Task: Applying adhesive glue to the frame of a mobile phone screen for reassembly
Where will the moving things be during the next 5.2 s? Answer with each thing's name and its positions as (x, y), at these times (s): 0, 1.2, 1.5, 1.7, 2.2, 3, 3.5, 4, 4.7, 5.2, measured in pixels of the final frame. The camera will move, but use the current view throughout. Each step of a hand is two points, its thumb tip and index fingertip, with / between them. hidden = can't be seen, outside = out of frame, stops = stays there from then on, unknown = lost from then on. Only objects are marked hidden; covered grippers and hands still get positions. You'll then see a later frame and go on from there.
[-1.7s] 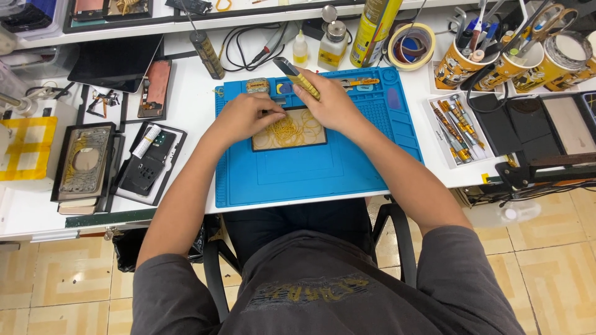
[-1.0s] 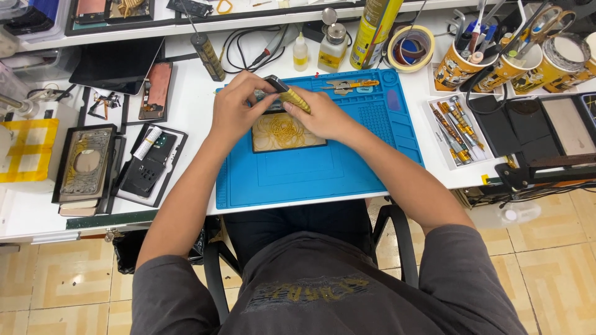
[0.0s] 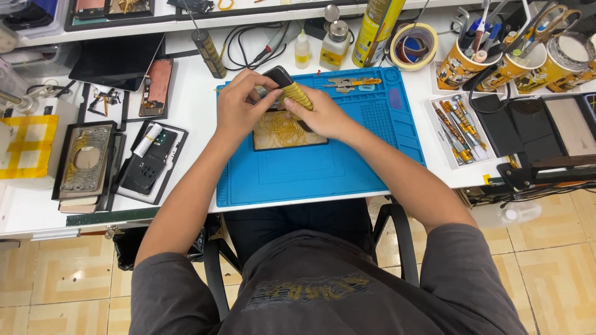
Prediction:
dark blue smartphone: (292, 94) (291, 92) (292, 91) (295, 87) (288, 93) (317, 73) (315, 73) (294, 93) stops
yellow rubber band: hidden hidden hidden (284, 89) (261, 76) (282, 97) (287, 122) hidden hidden hidden
left hand: (276, 87)/(274, 85) (277, 90)/(276, 89) (277, 90)/(276, 89) (276, 91)/(275, 89) (250, 71)/(253, 72) (277, 93)/(278, 93) (287, 121)/(285, 116) (277, 89)/(275, 82) (278, 90)/(276, 90) (275, 89)/(274, 84)
right hand: (283, 99)/(276, 96) (285, 101)/(280, 89) (286, 99)/(281, 86) (291, 94)/(283, 81) (288, 100)/(273, 75) (311, 66)/(303, 66) (309, 68)/(299, 70) (286, 96)/(279, 96) (285, 100)/(280, 99) (287, 98)/(280, 92)

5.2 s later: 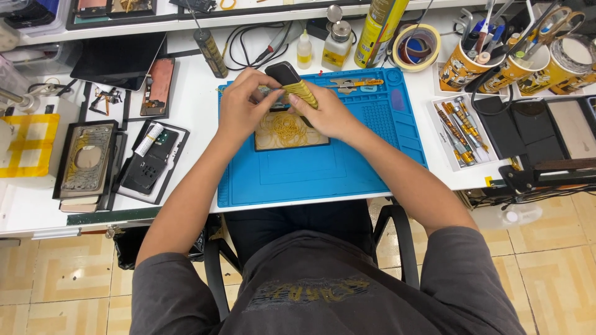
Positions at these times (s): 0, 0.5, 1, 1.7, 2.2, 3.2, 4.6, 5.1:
dark blue smartphone: (295, 90) (294, 91) (296, 89) (286, 97) (308, 77) (293, 95) (291, 94) (308, 76)
yellow rubber band: hidden hidden (288, 95) (258, 78) (270, 83) hidden hidden hidden
yellow rubber band: hidden hidden hidden hidden hidden hidden (246, 67) (293, 117)
left hand: (277, 89)/(277, 85) (276, 89)/(275, 88) (283, 99)/(280, 93) (251, 69)/(250, 70) (263, 76)/(261, 79) (280, 94)/(280, 88) (236, 62)/(238, 66) (286, 109)/(289, 113)
right hand: (289, 99)/(283, 92) (288, 98)/(283, 96) (291, 95)/(285, 86) (288, 109)/(273, 79) (301, 78)/(294, 74) (284, 102)/(278, 96) (289, 101)/(280, 77) (302, 79)/(297, 76)

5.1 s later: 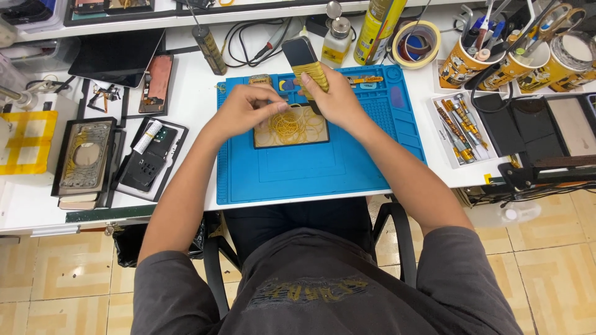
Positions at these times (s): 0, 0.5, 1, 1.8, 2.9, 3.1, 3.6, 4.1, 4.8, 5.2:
dark blue smartphone: (308, 73) (306, 74) (307, 75) (294, 92) (291, 90) (305, 76) (307, 76) (298, 81) (293, 89) (293, 89)
yellow rubber band: hidden hidden hidden hidden (234, 59) (258, 70) (288, 120) hidden hidden hidden
left hand: (286, 106)/(289, 110) (290, 114)/(293, 111) (285, 116)/(285, 109) (279, 89)/(278, 88) (227, 54)/(229, 58) (251, 67)/(254, 70) (286, 119)/(285, 115) (278, 95)/(277, 85) (278, 89)/(278, 88) (281, 90)/(280, 85)
right hand: (302, 76)/(297, 73) (300, 76)/(295, 79) (299, 78)/(295, 79) (287, 98)/(283, 98) (290, 99)/(283, 77) (299, 81)/(294, 75) (300, 78)/(296, 76) (296, 87)/(290, 80) (289, 97)/(283, 91) (289, 96)/(282, 89)

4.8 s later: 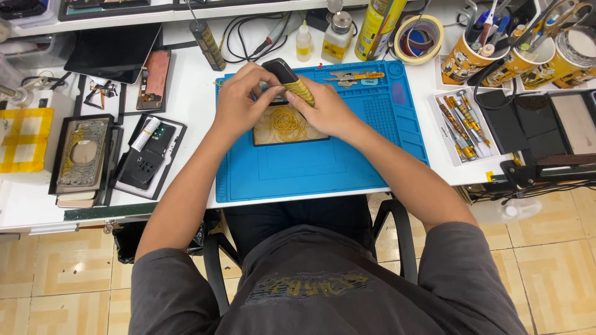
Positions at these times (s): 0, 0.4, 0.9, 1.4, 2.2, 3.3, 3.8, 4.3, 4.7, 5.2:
dark blue smartphone: (293, 86) (293, 85) (293, 86) (293, 85) (292, 86) (295, 83) (289, 85) (289, 90) (302, 77) (302, 77)
yellow rubber band: hidden hidden hidden hidden hidden (280, 82) (279, 81) (249, 62) (275, 95) (286, 118)
left hand: (278, 86)/(278, 84) (281, 86)/(280, 82) (279, 86)/(278, 85) (280, 87)/(277, 86) (281, 88)/(278, 87) (276, 83)/(275, 85) (275, 83)/(275, 83) (239, 55)/(243, 61) (270, 85)/(277, 89) (286, 116)/(284, 109)
right hand: (289, 93)/(283, 87) (289, 92)/(282, 86) (288, 93)/(282, 85) (287, 93)/(283, 85) (287, 95)/(282, 82) (289, 88)/(287, 88) (288, 93)/(275, 69) (287, 98)/(281, 79) (296, 78)/(293, 75) (297, 79)/(292, 73)

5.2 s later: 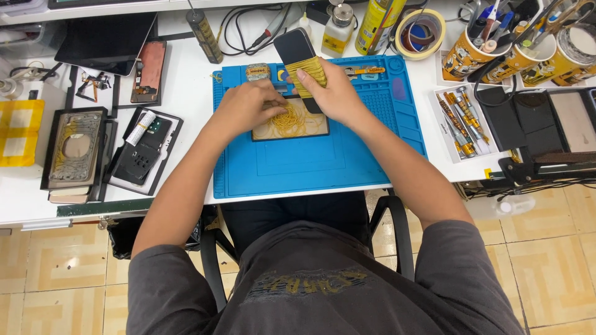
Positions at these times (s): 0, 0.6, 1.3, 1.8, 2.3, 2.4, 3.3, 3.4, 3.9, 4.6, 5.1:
dark blue smartphone: (303, 71) (293, 84) (294, 74) (287, 78) (296, 81) (301, 74) (308, 70) (300, 77) (291, 86) stops
yellow rubber band: hidden hidden (287, 78) (264, 66) (248, 48) (245, 46) hidden hidden hidden hidden hidden
left hand: (285, 111)/(283, 104) (282, 80)/(277, 79) (278, 80)/(279, 79) (257, 64)/(259, 71) (237, 46)/(242, 53) (234, 47)/(240, 54) (285, 95)/(281, 95) (283, 84)/(278, 77) (279, 82)/(277, 82) stops
right hand: (297, 73)/(292, 67) (286, 94)/(282, 87) (295, 85)/(283, 67) (294, 92)/(278, 58) (291, 88)/(281, 74) (296, 79)/(291, 68) (299, 73)/(295, 64) (294, 83)/(289, 71) (283, 100)/(279, 86) (285, 95)/(280, 81) (286, 94)/(278, 77)

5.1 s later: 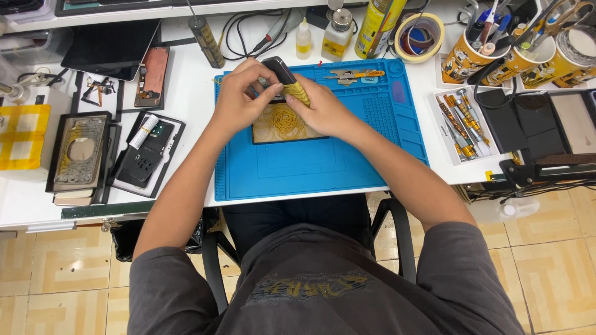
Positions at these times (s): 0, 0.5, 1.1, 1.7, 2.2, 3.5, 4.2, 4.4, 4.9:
dark blue smartphone: (290, 87) (291, 84) (286, 81) (307, 71) (306, 72) (292, 87) (287, 84) (286, 81) (288, 79)
yellow rubber band: hidden (285, 86) (268, 69) (261, 72) (289, 110) hidden hidden hidden hidden
left hand: (281, 86)/(278, 85) (277, 86)/(275, 85) (264, 71)/(265, 74) (251, 67)/(258, 72) (288, 106)/(295, 107) (281, 83)/(277, 77) (278, 81)/(278, 83) (279, 86)/(277, 84) (279, 90)/(278, 84)
right hand: (286, 98)/(277, 81) (289, 93)/(279, 77) (294, 97)/(277, 63) (300, 74)/(296, 66) (298, 75)/(294, 68) (287, 89)/(277, 77) (291, 79)/(276, 67) (288, 83)/(275, 70) (295, 76)/(280, 66)

